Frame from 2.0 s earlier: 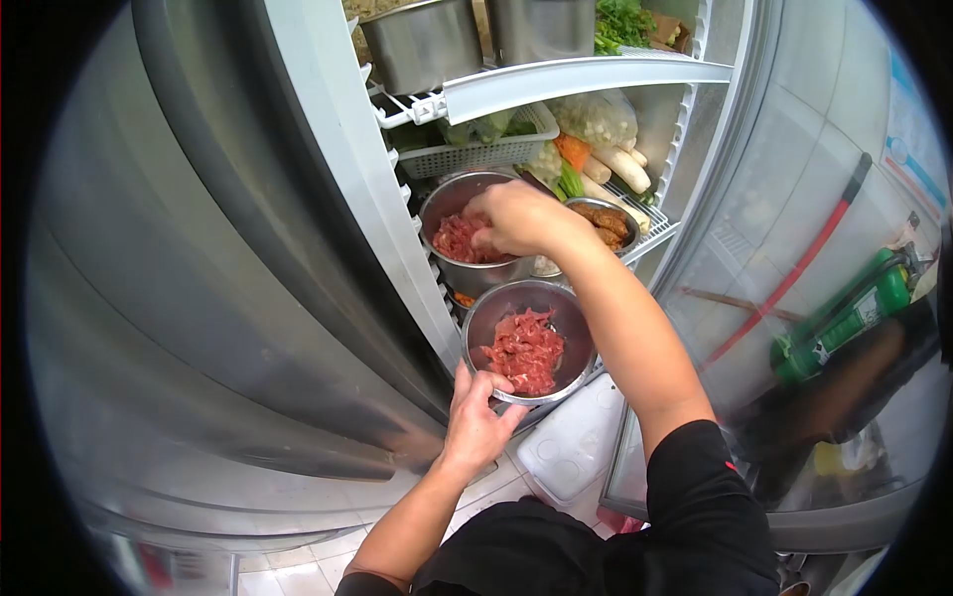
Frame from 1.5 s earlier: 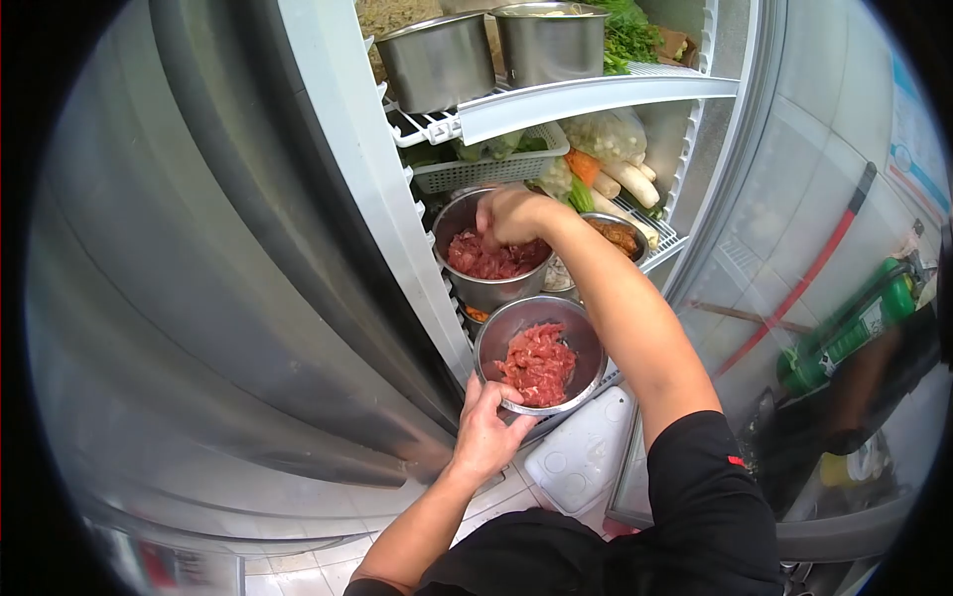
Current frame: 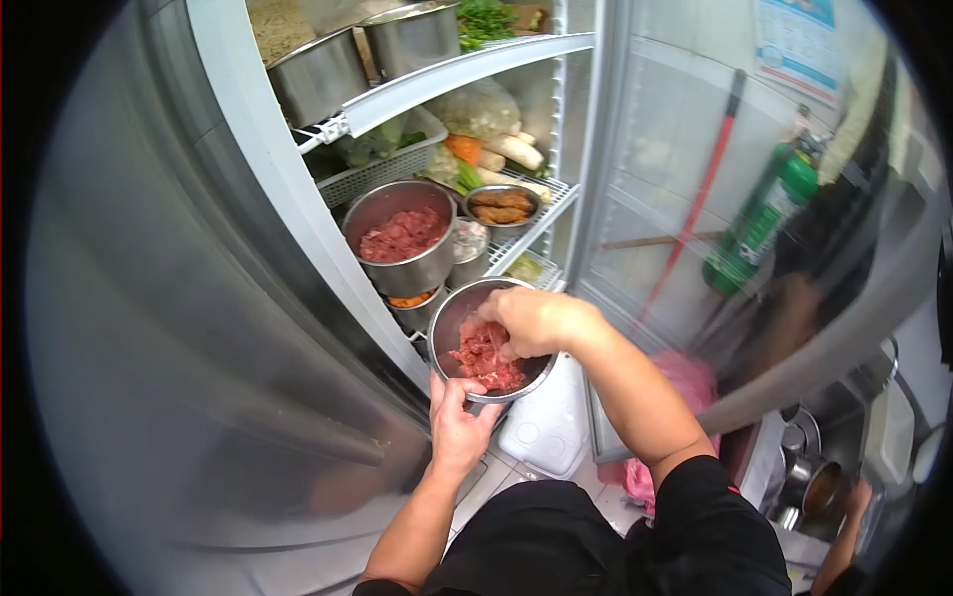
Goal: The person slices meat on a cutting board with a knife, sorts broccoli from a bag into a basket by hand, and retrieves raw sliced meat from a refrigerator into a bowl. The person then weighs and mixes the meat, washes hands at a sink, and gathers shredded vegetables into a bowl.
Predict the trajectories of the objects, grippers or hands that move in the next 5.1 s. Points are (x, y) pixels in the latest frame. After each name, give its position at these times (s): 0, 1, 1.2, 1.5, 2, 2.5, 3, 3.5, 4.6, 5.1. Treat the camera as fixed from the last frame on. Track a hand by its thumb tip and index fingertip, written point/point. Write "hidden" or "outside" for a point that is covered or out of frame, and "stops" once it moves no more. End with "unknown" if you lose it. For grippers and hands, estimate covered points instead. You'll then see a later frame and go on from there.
steel mixing bowl of sliced meat: (493, 340) (523, 428) (524, 426) (537, 412) (527, 389) (538, 416) (648, 542) outside (805, 537) (806, 535)
glass refrigerator door: (730, 231) (730, 231) (730, 231) (730, 231) (730, 231) (730, 231) (730, 231) (589, 262) (788, 285) (788, 285)
handful of raw red meat slices: (488, 355) (519, 433) (519, 431) (530, 427) (527, 400) (534, 426) (640, 549) outside (802, 532) (804, 532)
small piece of raw red meat: hidden hidden hidden (524, 391) (487, 238) hidden hidden hidden hidden hidden
left hand: (503, 401)/(480, 390) (522, 483)/(505, 477) (524, 484)/(508, 477) (539, 469)/(521, 461) (527, 444)/(511, 437) (517, 477)/(510, 465) (655, 545)/(674, 516) (647, 488)/(645, 452) (877, 374)/(870, 387) (866, 401)/(857, 410)
right hand: (505, 341)/(488, 319) (444, 232)/(447, 189) (467, 320)/(453, 291) (536, 392)/(529, 383) (493, 239)/(485, 227) (576, 405)/(581, 377) (671, 551)/(662, 549) outside (810, 556)/(801, 556) (809, 557)/(799, 558)

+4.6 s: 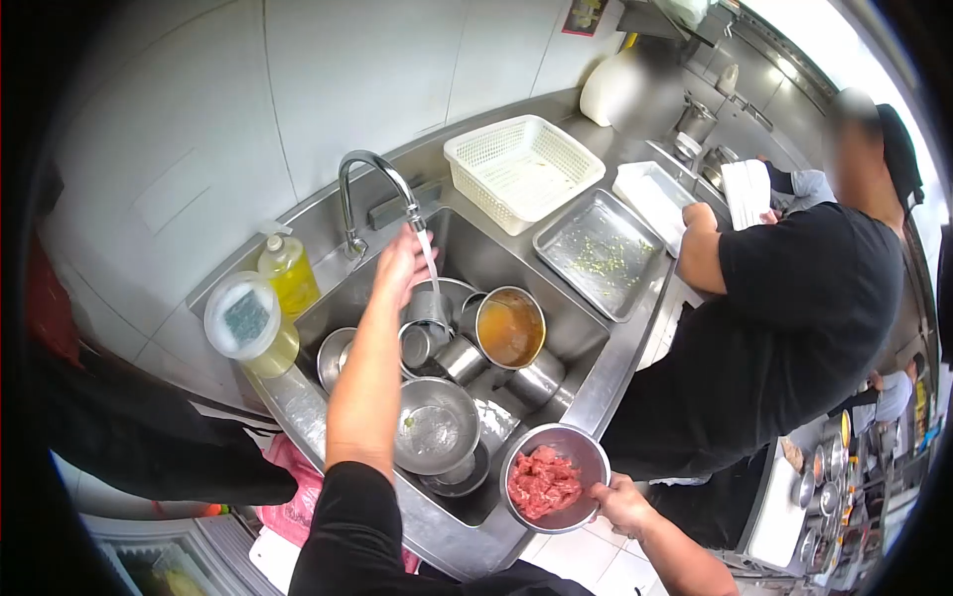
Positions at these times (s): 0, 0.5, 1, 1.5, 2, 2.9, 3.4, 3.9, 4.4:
steel mixing bowl of sliced meat: (555, 478) (553, 479) (567, 476) (578, 483) (570, 481) (619, 568) outside (717, 591) (781, 578)
handful of raw red meat slices: (543, 483) (544, 484) (555, 480) (566, 484) (560, 484) (611, 574) outside outside (776, 582)
left hand: (404, 223)/(421, 231) (428, 268)/(427, 295) (411, 298)/(413, 301) (345, 260)/(348, 252) (407, 330)/(399, 307) unknown
right hand: (590, 489)/(580, 489) (590, 489)/(581, 491) (598, 494)/(589, 488) (608, 496)/(602, 495) (607, 492)/(598, 491) unknown

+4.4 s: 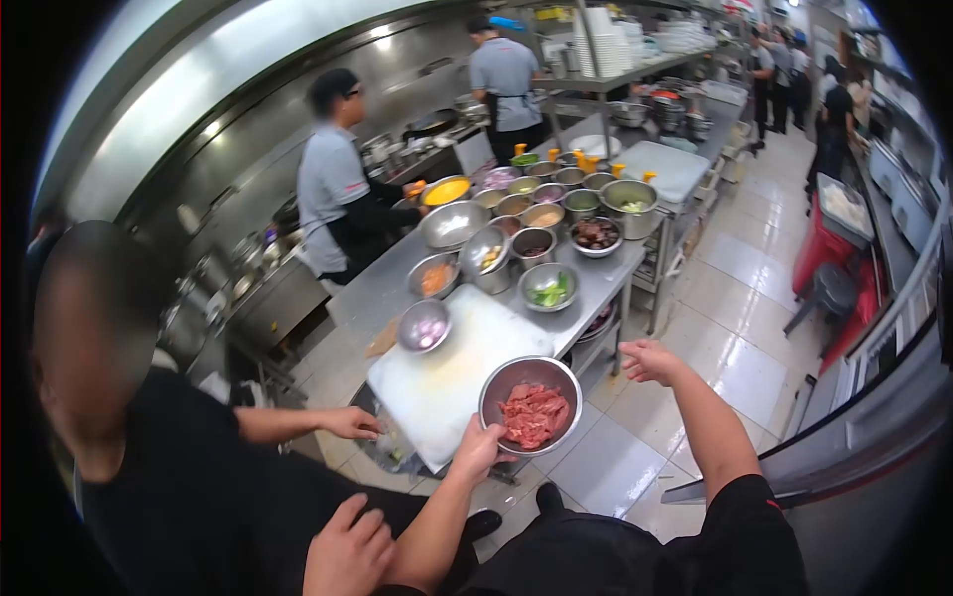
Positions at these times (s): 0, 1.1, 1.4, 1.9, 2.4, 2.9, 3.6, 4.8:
steel mixing bowl of sliced meat: (530, 405) (651, 263) (684, 217) (613, 168) (671, 138) (680, 109) (658, 87) (661, 92)
handful of raw red meat slices: (533, 416) (650, 271) (684, 226) (615, 176) (672, 143) (682, 113) (661, 90) (664, 94)
left hand: (504, 430)/(502, 411) (626, 250)/(630, 248) (658, 211)/(662, 210) (595, 166)/(597, 166) (657, 127)/(656, 130) (674, 106)/(671, 108) (656, 86)/(656, 89) (682, 111)/(674, 108)
right hand: (621, 346)/(625, 354) (686, 387)/(688, 384) (647, 322)/(648, 315) (753, 219)/(751, 225) (822, 209)/(821, 216) (802, 166)/(801, 171) (770, 118)/(769, 122) (734, 103)/(732, 107)

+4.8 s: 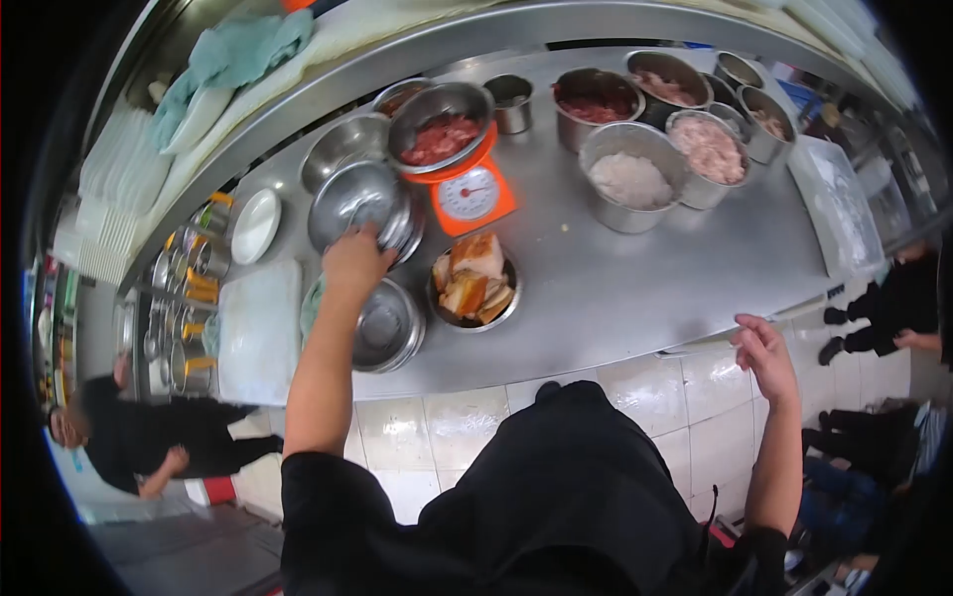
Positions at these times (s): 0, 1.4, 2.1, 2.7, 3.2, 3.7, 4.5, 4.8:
steel mixing bowl of sliced meat: (441, 127) (752, 173) (817, 214) (827, 191) (429, 332) (274, 493) (189, 479) (172, 462)
handful of raw red meat slices: (441, 140) (733, 181) (805, 222) (800, 198) (407, 322) (298, 476) (200, 485) (184, 467)
left hand: (390, 255)/(369, 235) (719, 192)/(696, 150) (807, 223)/(786, 193) (817, 211)/(793, 175) (431, 370)/(371, 310) (297, 501)/(275, 490) (208, 491)/(203, 486) (188, 476)/(185, 474)
right hand: (743, 332)/(738, 319) (807, 185)/(808, 172) (834, 216)/(829, 210) (814, 223)/(799, 175) (440, 336)/(378, 285) (311, 472)/(281, 479) (209, 484)/(191, 480) (191, 465)/(184, 464)

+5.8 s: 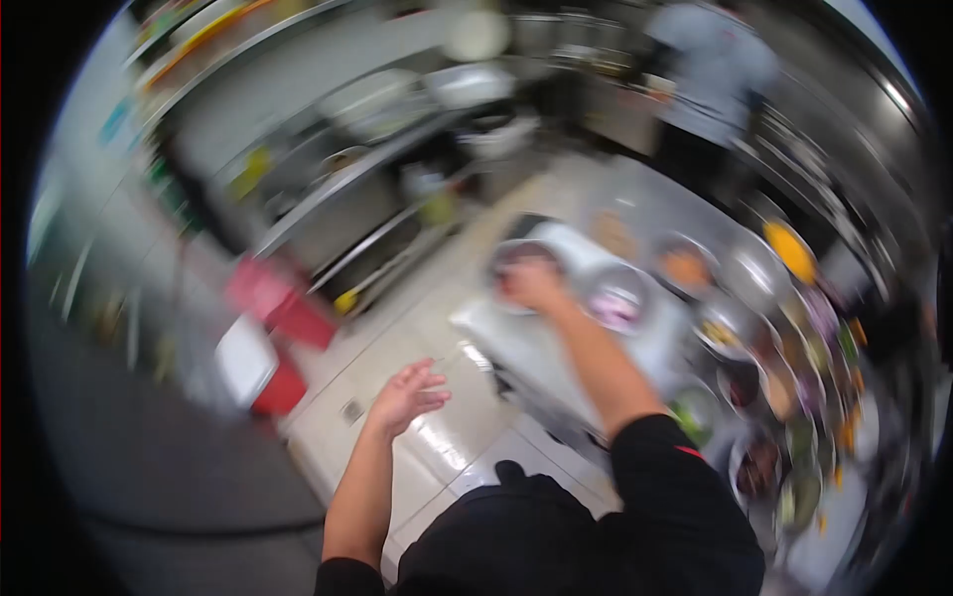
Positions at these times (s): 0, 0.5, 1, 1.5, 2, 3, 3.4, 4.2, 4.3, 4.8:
steel mixing bowl of sliced meat: (527, 274) (559, 246) (559, 246) (559, 246) (559, 246) (559, 246) (559, 246) (564, 248) (564, 249) (595, 200)
glass refrigerator door: (104, 291) (104, 291) (99, 303) (98, 268) (109, 230) (120, 246) hidden hidden hidden hidden
handful of raw red meat slices: (542, 358) (548, 246) (548, 246) (548, 246) (548, 246) (548, 246) (548, 246) (550, 232) (545, 240) (588, 201)
few raw red meat slices: hidden hidden hidden hidden (99, 360) (129, 222) (353, 147) (550, 230) hidden hidden
left hand: (424, 368)/(430, 363) (146, 367)/(148, 369) (84, 325)/(80, 350) (113, 283)/(104, 295) (126, 354)/(130, 353) (190, 273)/(194, 271) (208, 281)/(206, 279) (534, 231)/(544, 226) (536, 228)/(549, 224) (575, 196)/(581, 199)
right hand: (507, 290)/(513, 281) (505, 163)/(513, 150) (263, 213)/(264, 204) (146, 357)/(146, 356) (99, 358)/(95, 360) (125, 228)/(125, 226) (348, 147)/(351, 142) (530, 241)/(557, 234) (535, 251)/(559, 231) (556, 186)/(569, 181)

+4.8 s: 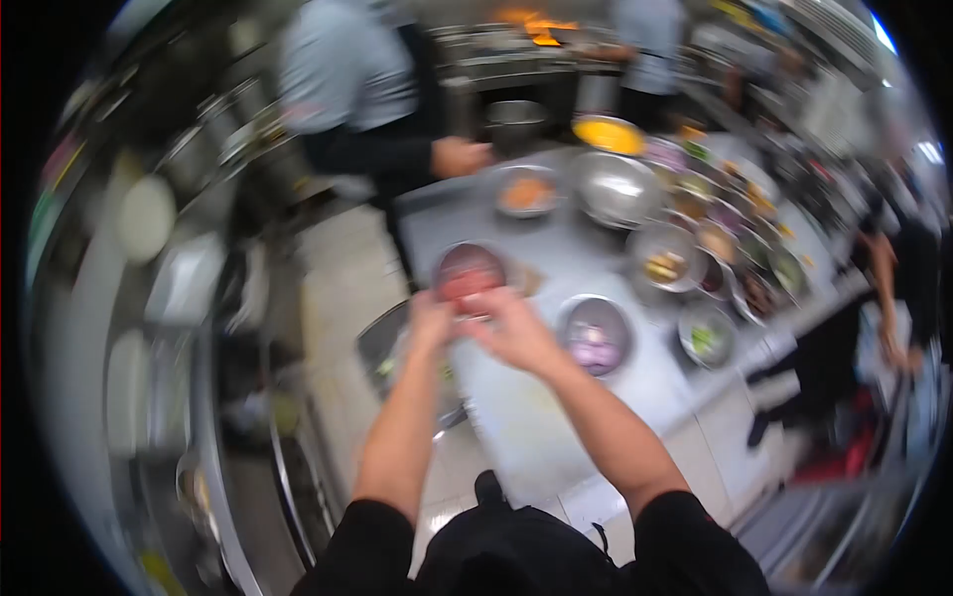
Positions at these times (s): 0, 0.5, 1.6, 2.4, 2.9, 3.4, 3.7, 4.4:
steel mixing bowl of sliced meat: (471, 280) (505, 270) stops
handful of raw red meat slices: (469, 289) (503, 278) stops
chrome faucet handle: hidden hidden (136, 538) (157, 546) hidden hidden hidden hidden
left hand: (459, 301)/(459, 295) (233, 447)/(231, 446) (145, 543)/(147, 536) (153, 543)/(151, 535) (193, 542)/(192, 536) (259, 564)/(261, 561) (275, 547)/(280, 548) (318, 417)/(315, 412)
right hand: (467, 328)/(468, 305) (329, 345)/(333, 336) (156, 544)/(158, 542) (166, 543)/(169, 545) (150, 476)/(151, 473) (193, 454)/(203, 447) (308, 405)/(319, 401) (740, 482)/(762, 487)

